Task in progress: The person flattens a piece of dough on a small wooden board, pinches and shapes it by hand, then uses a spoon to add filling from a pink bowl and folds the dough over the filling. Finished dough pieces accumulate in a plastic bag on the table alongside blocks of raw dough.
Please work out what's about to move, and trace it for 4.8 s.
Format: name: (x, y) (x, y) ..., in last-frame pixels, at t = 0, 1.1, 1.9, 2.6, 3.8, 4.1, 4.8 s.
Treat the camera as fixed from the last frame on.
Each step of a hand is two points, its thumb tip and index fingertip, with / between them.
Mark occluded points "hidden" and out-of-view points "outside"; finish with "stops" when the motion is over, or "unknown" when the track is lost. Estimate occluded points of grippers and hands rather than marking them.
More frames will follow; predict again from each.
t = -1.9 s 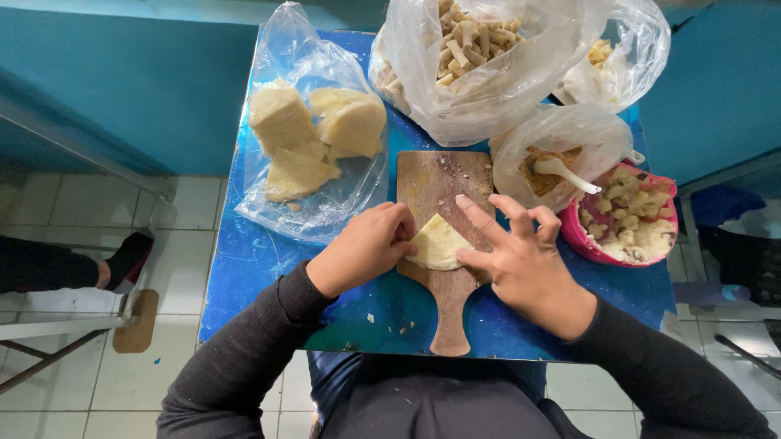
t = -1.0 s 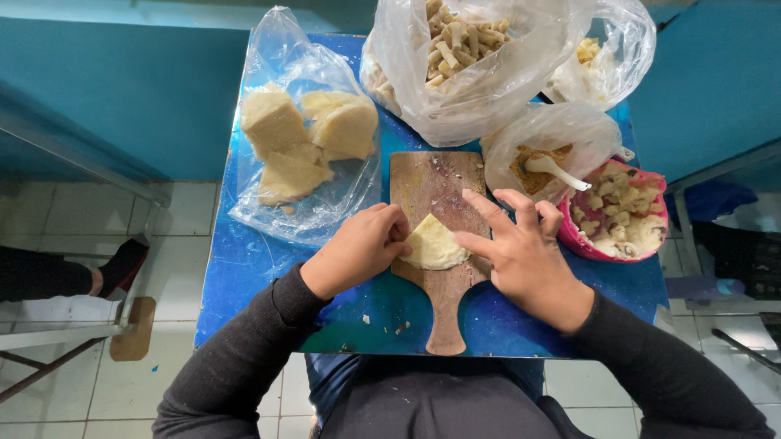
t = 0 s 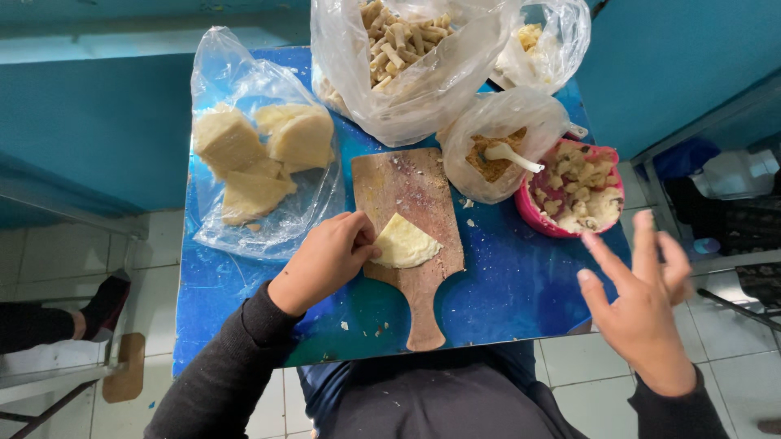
white plastic spoon: (511, 156) (512, 147) (532, 143) (484, 178) (585, 189) (576, 215) (582, 217)
thin triangular dough wrapper: (403, 245) (409, 250) (410, 254) (405, 255) (410, 257) (415, 258) (408, 252)
left hand: (377, 252)/(365, 239) (380, 257)/(374, 247) (385, 259)/(375, 253) (372, 250)/(369, 254) (391, 261)/(384, 253) (397, 260)/(394, 248) (394, 252)/(396, 239)
right hand: (581, 277)/(583, 238) (517, 161)/(513, 149) (548, 132)/(544, 138) (523, 162)/(512, 164) (612, 222)/(608, 218) (540, 253)/(542, 230) (430, 253)/(431, 249)

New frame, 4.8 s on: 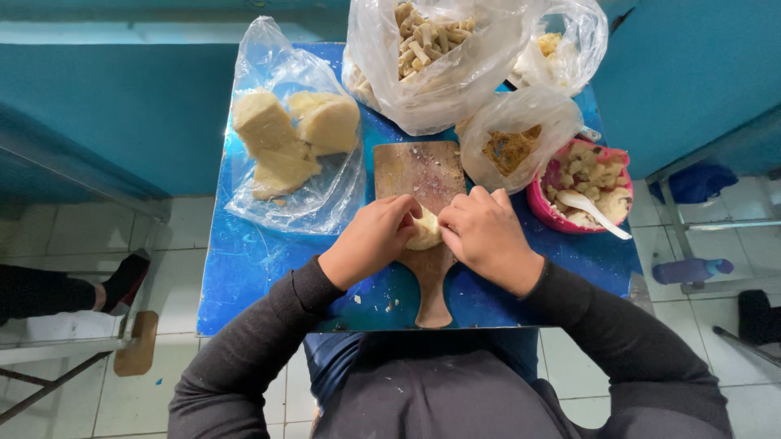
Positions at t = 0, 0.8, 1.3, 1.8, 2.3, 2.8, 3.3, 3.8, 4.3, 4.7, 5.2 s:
thin triangular dough wrapper: (423, 228) (421, 216) (432, 224) (443, 227) (443, 226) (445, 227) (444, 225) (439, 217) (440, 213) (434, 219) (429, 222)
left hand: (410, 227)/(413, 215) (423, 230)/(420, 223) (420, 223)/(412, 219) (423, 227)/(426, 222) (421, 226)/(424, 205) (438, 225)/(429, 206) (441, 248)/(421, 235) (421, 241)/(419, 238) (431, 243)/(427, 221) (406, 243)/(410, 230) (406, 228)/(402, 223)
right hand: (443, 231)/(445, 227) (437, 225)/(431, 216) (458, 220)/(453, 217) (461, 213)/(458, 199) (458, 207)/(454, 193) (457, 206)/(455, 197) (458, 205)/(459, 199) (459, 204)/(463, 203) (459, 208)/(468, 206) (451, 228)/(463, 221) (448, 222)/(436, 209)

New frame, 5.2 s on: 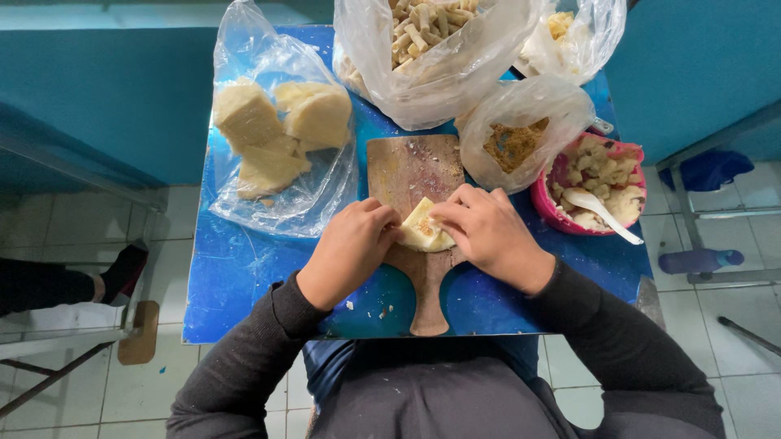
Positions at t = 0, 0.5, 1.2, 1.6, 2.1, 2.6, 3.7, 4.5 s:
thin triangular dough wrapper: (423, 228) (427, 227) (433, 225) (430, 223) (430, 218) (432, 215) (427, 210) (423, 208)
left hand: (399, 235)/(395, 229) (401, 232)/(399, 228) (422, 231)/(426, 214) (422, 235)/(425, 209) (418, 234)/(425, 219) (429, 233)/(420, 230) (417, 219)/(422, 218) (417, 219)/(416, 212)
right hand: (444, 228)/(432, 214) (450, 225)/(440, 217) (453, 223)/(438, 212) (441, 228)/(435, 205) (447, 236)/(437, 229) (440, 225)/(445, 226) (444, 218)/(432, 211) (434, 221)/(432, 216)

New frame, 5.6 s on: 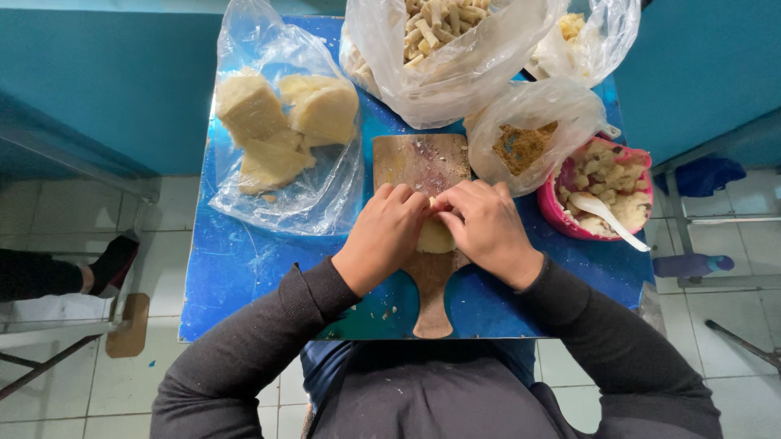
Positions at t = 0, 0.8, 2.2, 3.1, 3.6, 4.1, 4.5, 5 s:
left hand: (425, 216)/(425, 212) (419, 209)/(425, 183) (433, 199)/(431, 193) (433, 47)/outside (432, 205)/(428, 185) (421, 230)/(408, 222) (414, 234)/(403, 222) (410, 235)/(401, 225)
right hand: (440, 215)/(440, 209) (447, 205)/(436, 193) (456, 209)/(444, 192) (617, 245)/(644, 219) (634, 221)/(632, 199) (589, 185)/(595, 172) (596, 187)/(577, 187) (473, 215)/(437, 188)

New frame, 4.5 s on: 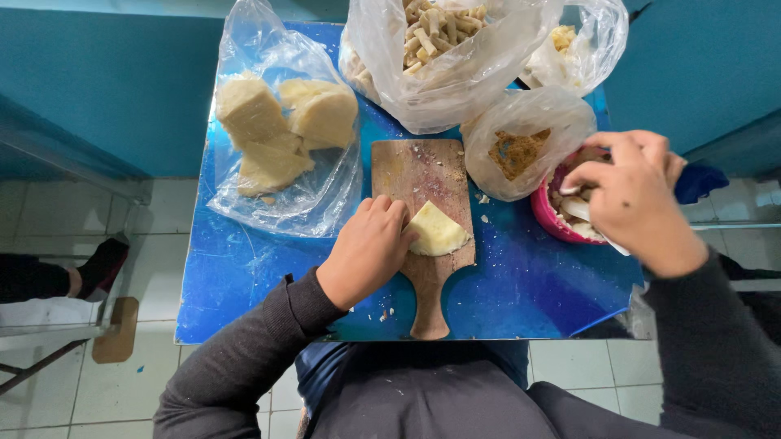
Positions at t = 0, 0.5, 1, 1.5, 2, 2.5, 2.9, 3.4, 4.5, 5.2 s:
left hand: (413, 237)/(402, 224) (409, 237)/(400, 227) (410, 237)/(398, 231) (411, 238)/(400, 231) (415, 243)/(400, 230) (416, 246)/(402, 235) (416, 244)/(402, 233) (418, 238)/(404, 228) (403, 225)/(406, 214) (410, 217)/(407, 211)
right hand: (589, 192)/(570, 192) (470, 218)/(436, 191) (467, 223)/(430, 198) (483, 252)/(435, 221) (485, 256)/(441, 230) (502, 254)/(474, 237) (499, 246)/(475, 235) (490, 266)/(468, 248) (476, 267)/(461, 243) (484, 258)/(470, 230)

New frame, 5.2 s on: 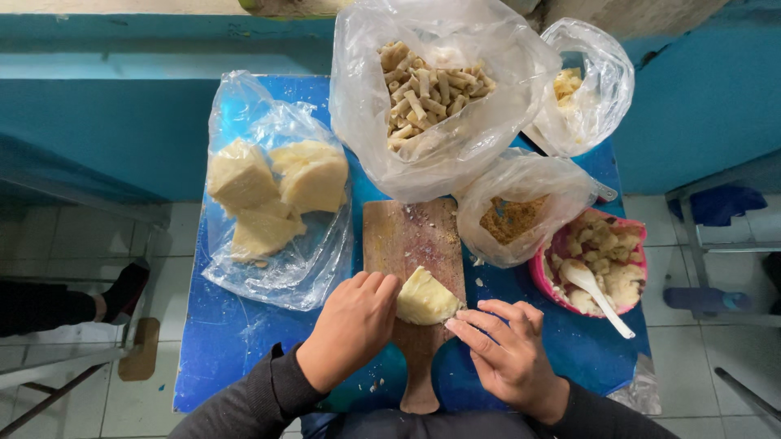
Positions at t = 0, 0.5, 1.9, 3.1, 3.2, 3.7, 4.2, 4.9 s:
left hand: (393, 303)/(390, 299) (388, 296)/(387, 290) (287, 388)/(287, 374) outside outside (380, 363)/(373, 355) (398, 303)/(376, 306) (402, 309)/(385, 299)
right hand: (469, 345)/(453, 323) (472, 339)/(454, 316) (482, 332)/(462, 313) (500, 356)/(492, 332) (499, 356)/(492, 332) (449, 334)/(452, 312) (447, 310)/(448, 300) (453, 313)/(455, 295)

